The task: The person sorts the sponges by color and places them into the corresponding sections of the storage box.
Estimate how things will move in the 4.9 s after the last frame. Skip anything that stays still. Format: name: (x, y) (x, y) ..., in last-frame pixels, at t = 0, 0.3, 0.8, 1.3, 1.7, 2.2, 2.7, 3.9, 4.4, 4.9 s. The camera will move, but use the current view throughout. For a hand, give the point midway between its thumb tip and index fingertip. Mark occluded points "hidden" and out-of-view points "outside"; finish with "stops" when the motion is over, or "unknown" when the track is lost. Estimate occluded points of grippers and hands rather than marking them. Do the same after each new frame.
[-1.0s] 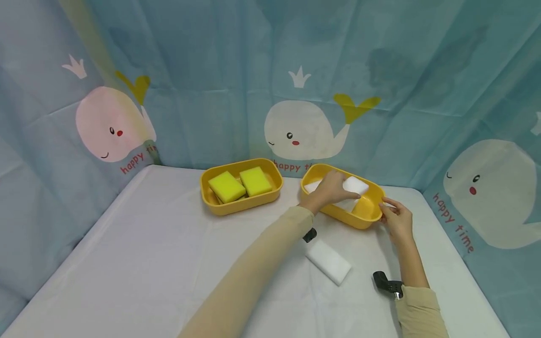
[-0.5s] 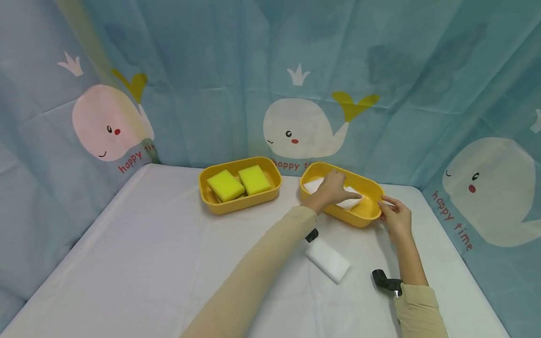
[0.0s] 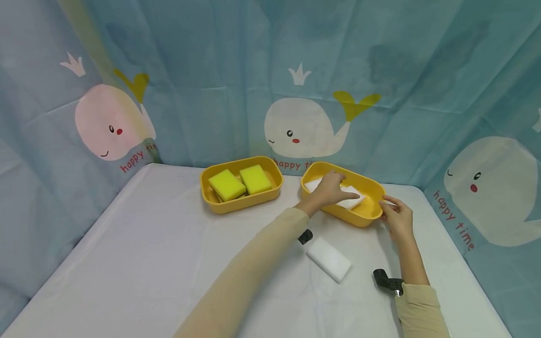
white sponge: (329, 259) (329, 259) (329, 259) (329, 259) (329, 259) (329, 259) (330, 261) (330, 245) (331, 233) (335, 219)
left hand: (349, 188) (345, 190) (338, 197) (335, 211) (332, 226) (326, 244) (320, 253) (318, 239) (318, 228) (322, 215)

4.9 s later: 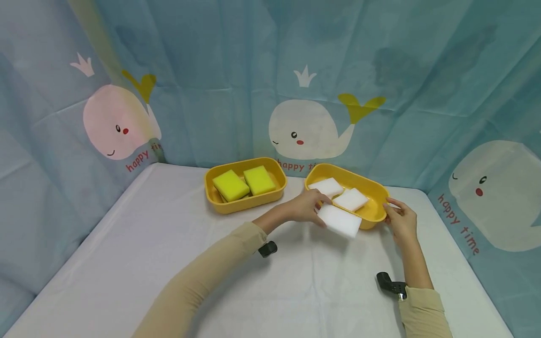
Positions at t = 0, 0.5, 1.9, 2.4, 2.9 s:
white sponge: (339, 221) (340, 204) (341, 187) (340, 194) (340, 195)
left hand: (326, 217) (326, 201) (328, 185) (327, 187) (321, 183)

